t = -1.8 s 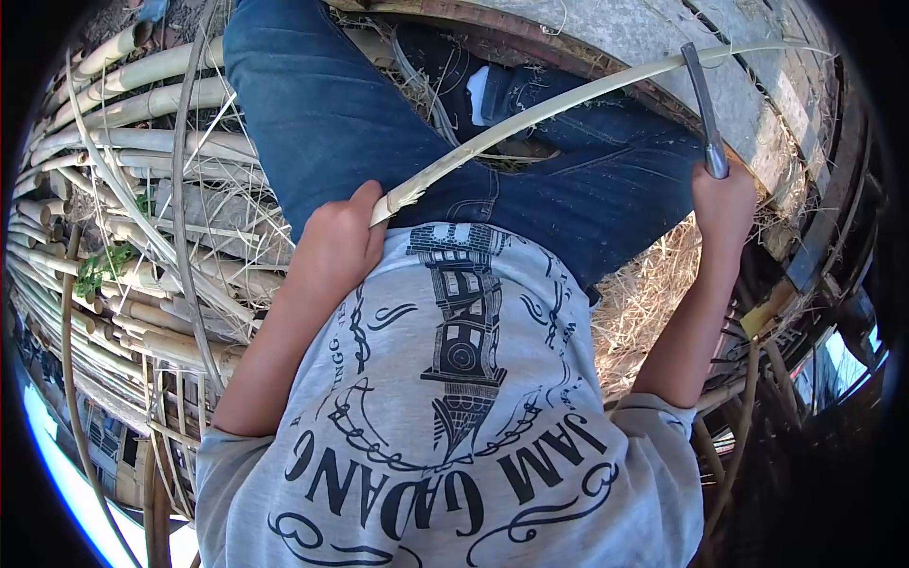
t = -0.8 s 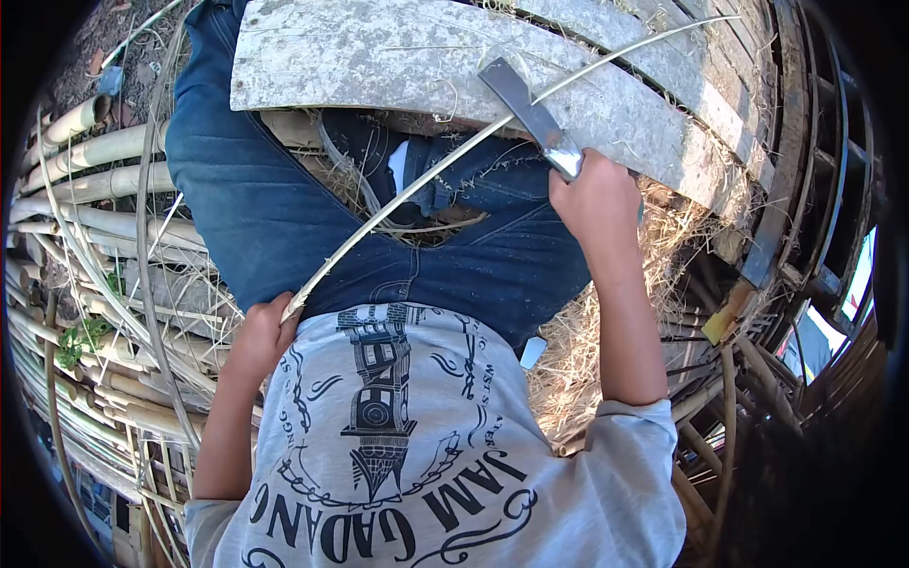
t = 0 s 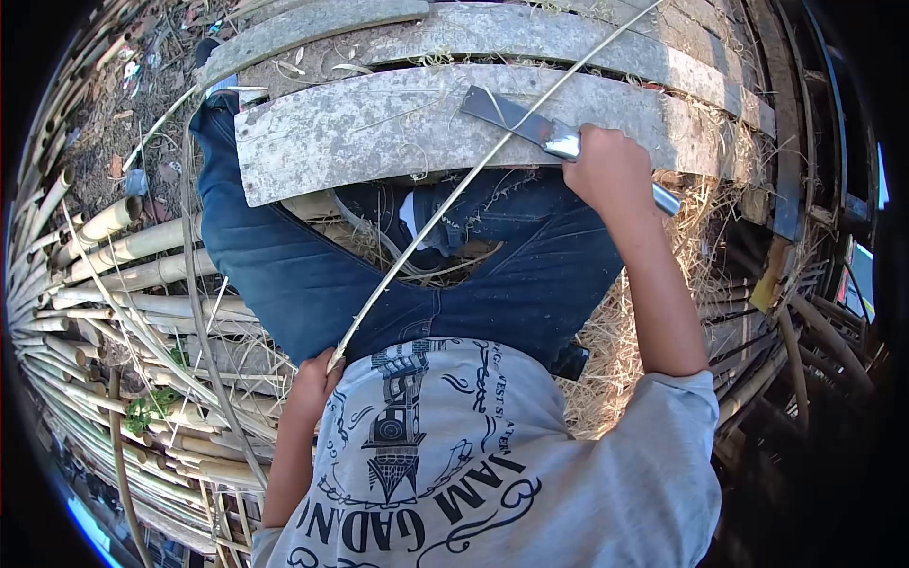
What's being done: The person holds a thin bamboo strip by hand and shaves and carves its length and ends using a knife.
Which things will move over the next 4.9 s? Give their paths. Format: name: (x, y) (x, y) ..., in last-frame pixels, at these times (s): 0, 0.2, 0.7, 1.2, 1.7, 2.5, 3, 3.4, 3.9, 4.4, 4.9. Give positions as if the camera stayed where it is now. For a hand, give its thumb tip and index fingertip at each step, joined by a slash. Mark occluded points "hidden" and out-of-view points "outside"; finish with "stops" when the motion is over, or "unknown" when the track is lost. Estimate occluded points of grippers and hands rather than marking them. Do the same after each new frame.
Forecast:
thin bamboo strip: (476, 170) (456, 174) (449, 155) (451, 142) (448, 145) (465, 129) (512, 114) (519, 120) (523, 130) (540, 126) (513, 131)
knife with metal handle: (551, 136) (531, 160) (548, 133) (530, 171) (560, 142) (626, 77) (613, 85) (632, 85) (605, 104) (687, 64) (579, 111)
left hand: (342, 360)/(338, 363) (338, 362)/(335, 368) (335, 367)/(328, 381) (332, 362)/(326, 379) (326, 359)/(323, 378) (333, 355)/(330, 377) (332, 355)/(327, 373) (335, 355)/(329, 376) (335, 353)/(329, 373) (331, 347)/(326, 367) (340, 368)/(320, 384)
right hand: (574, 162)/(589, 155) (572, 185)/(588, 167) (575, 173)/(600, 163) (564, 190)/(587, 170) (578, 172)/(605, 164) (638, 107)/(657, 103) (639, 115)/(657, 112) (647, 116)/(662, 121) (635, 122)/(654, 126) (692, 88)/(700, 109) (591, 154)/(607, 161)

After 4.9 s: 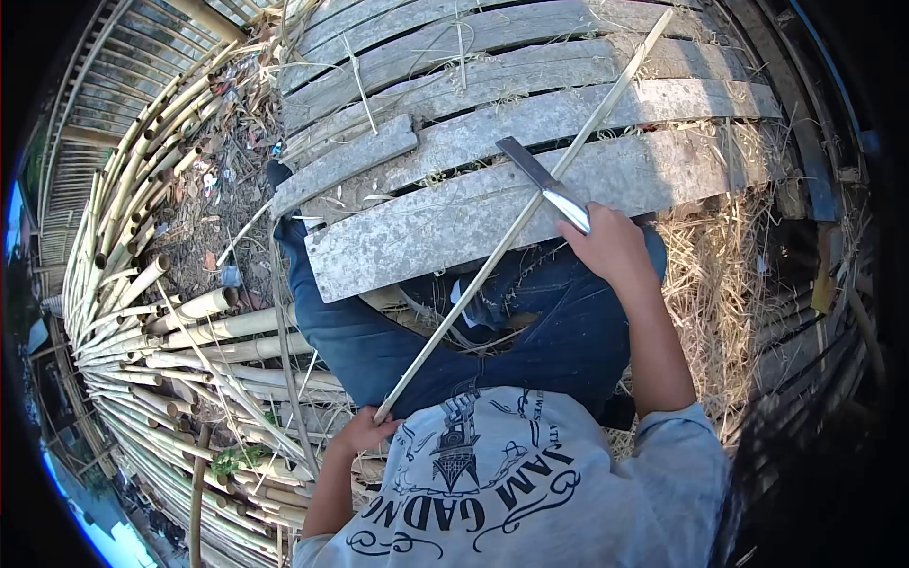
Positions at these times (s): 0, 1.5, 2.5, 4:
thin bamboo strip: (525, 213) (392, 235) (460, 210) (474, 213)
knife with metal handle: (550, 189) (383, 327) (428, 309) (448, 319)
left hand: (400, 422)/(384, 435) (299, 376)/(291, 384) (342, 356)/(335, 360) (336, 375)/(331, 376)
right hand: (566, 224)/(590, 223) (393, 351)/(404, 367) (428, 339)/(424, 363) (451, 361)/(453, 368)

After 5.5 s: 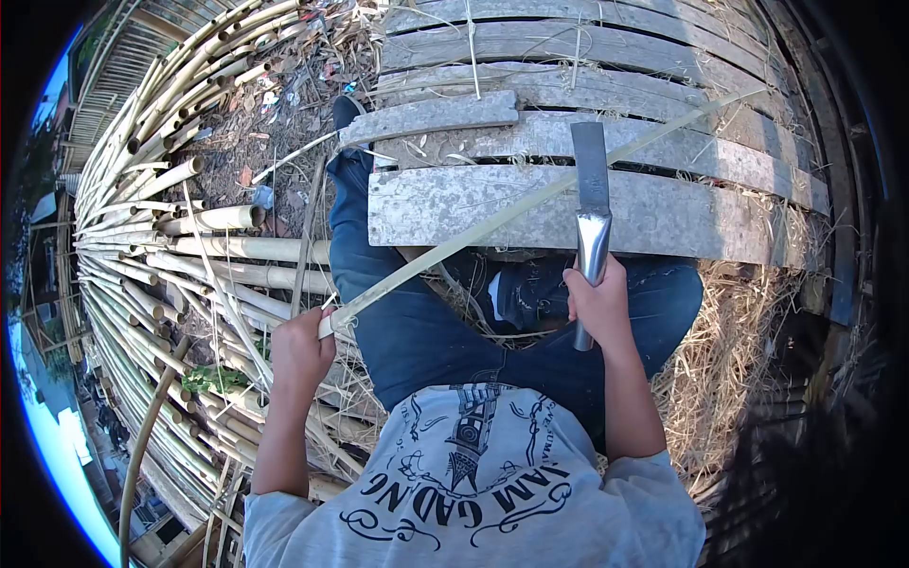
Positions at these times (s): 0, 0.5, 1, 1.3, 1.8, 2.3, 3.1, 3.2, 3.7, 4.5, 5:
thin bamboo strip: (547, 195) (534, 188) (552, 198) (529, 197) (535, 191) (538, 204) (536, 222) (522, 232) (522, 238) (508, 241) (515, 246)
knife with metal handle: (594, 220) (500, 259) (531, 253) (478, 262) (440, 293) (452, 304) (536, 251) (485, 295) (518, 287) (633, 235) (584, 221)
left hand: (328, 315)/(319, 330) (338, 321)/(332, 329) (345, 325)/(338, 333) (348, 332)/(342, 346) (381, 325)/(376, 336) (393, 331)/(383, 339) (421, 359)/(411, 373) (416, 352)/(407, 368) (422, 357)/(417, 367) (396, 363)/(390, 374) (409, 373)/(402, 383)
right hand: (567, 270)/(577, 273) (512, 318)/(514, 308) (522, 309)/(529, 309) (486, 319)/(492, 312) (458, 347)/(461, 333) (494, 336)/(503, 316) (563, 293)/(576, 290) (528, 327)/(542, 317) (562, 306)/(572, 293) (644, 281)/(657, 281) (620, 248)/(633, 242)

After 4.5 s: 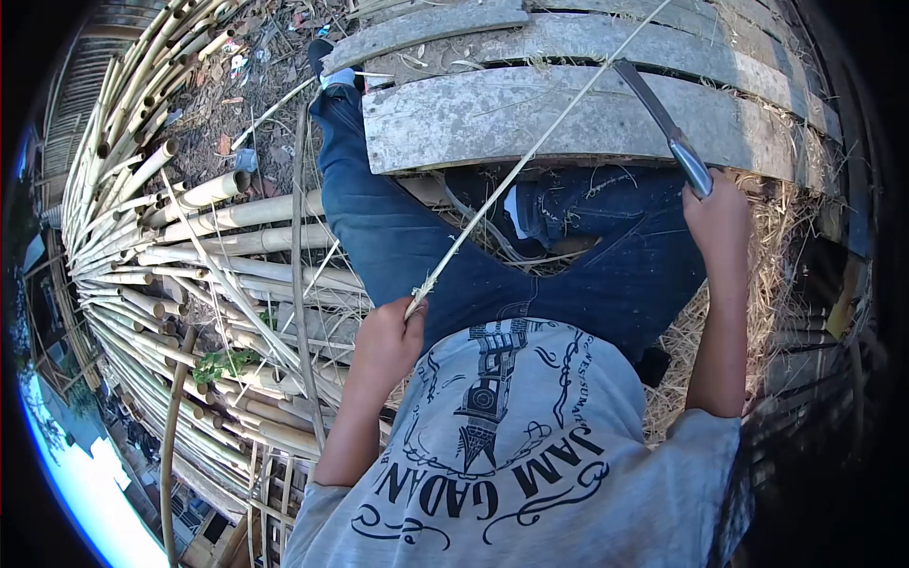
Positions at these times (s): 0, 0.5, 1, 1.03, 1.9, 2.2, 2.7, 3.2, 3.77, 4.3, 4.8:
thin bamboo strip: (537, 146) (542, 154) (579, 164) (577, 162) (579, 134) (579, 137) (587, 138) (608, 150) (577, 145) (573, 145) (596, 145)
knife with metal handle: (673, 136) (614, 124) (704, 76) (703, 74) (662, 81) (678, 92) (647, 142) (737, 83) (671, 133) (700, 106) (678, 110)
left hand: (422, 304)/(417, 319) (438, 314)/(431, 328) (444, 331)/(434, 343) (443, 328)/(432, 341) (396, 337)/(388, 348) (392, 335)/(385, 346) (394, 334)/(388, 342) (393, 334)/(388, 337) (392, 329)/(383, 335) (393, 324)/(385, 333) (396, 326)/(391, 329)
right hand: (691, 186)/(702, 187) (657, 152)/(668, 147) (727, 108)/(733, 105) (726, 111)/(733, 108) (690, 128)/(699, 119) (716, 123)/(723, 117) (702, 133)/(706, 116) (757, 133)/(768, 128) (706, 164)/(714, 158) (728, 150)/(735, 147) (714, 155)/(722, 152)

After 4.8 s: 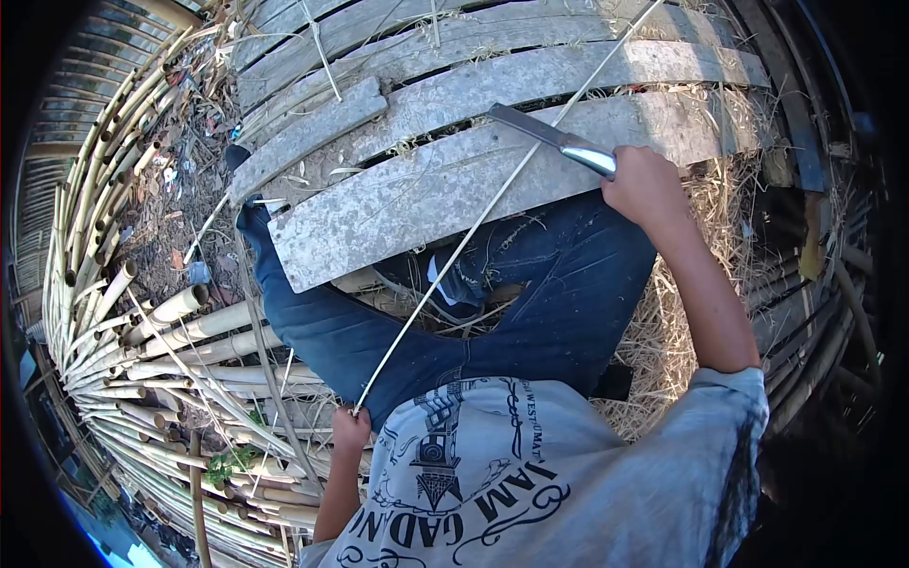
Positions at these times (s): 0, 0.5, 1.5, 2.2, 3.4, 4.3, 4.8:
thin bamboo strip: (504, 189) (504, 199) (528, 193) (537, 185) (563, 196) (607, 209) (547, 158)
knife with metal handle: (564, 142) (594, 130) (651, 98) (654, 75) (725, 81) (822, 110) (752, 173)
left hand: (361, 410)/(359, 413) (363, 409)/(360, 411) (363, 407)/(361, 410) (360, 411)/(353, 410) (360, 408)/(352, 401) stops
right hand: (613, 177)/(623, 169) (629, 171)/(640, 164) (678, 130)/(693, 120) (687, 121)/(697, 103) (753, 125)/(759, 119) (821, 146)/(825, 147) (731, 194)/(735, 203)

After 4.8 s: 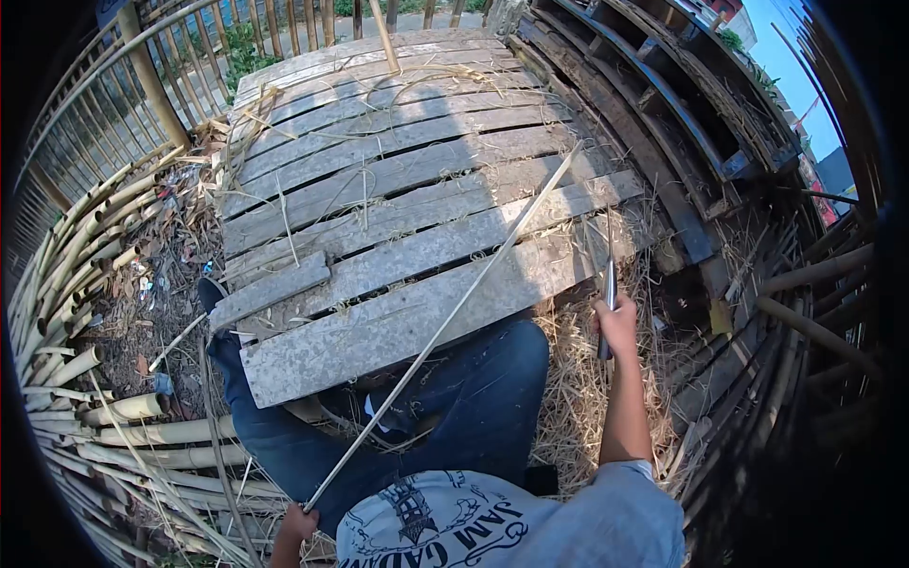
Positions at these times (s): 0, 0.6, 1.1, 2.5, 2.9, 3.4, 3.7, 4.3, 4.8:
thin bamboo strip: (457, 310) (443, 331) (423, 345) (395, 370) stops
knife with metal handle: (609, 277) (376, 395) (492, 350) (418, 372) (427, 351) (413, 381) (423, 349) (425, 361) (419, 380)
right hand: (594, 301)/(600, 306) (362, 428)/(372, 441) (468, 364)/(475, 379) (418, 414)/(427, 413) (421, 389)/(430, 389) (417, 426)/(422, 421) (422, 388)/(429, 386) (418, 398)/(426, 398) (416, 421)/(426, 421)

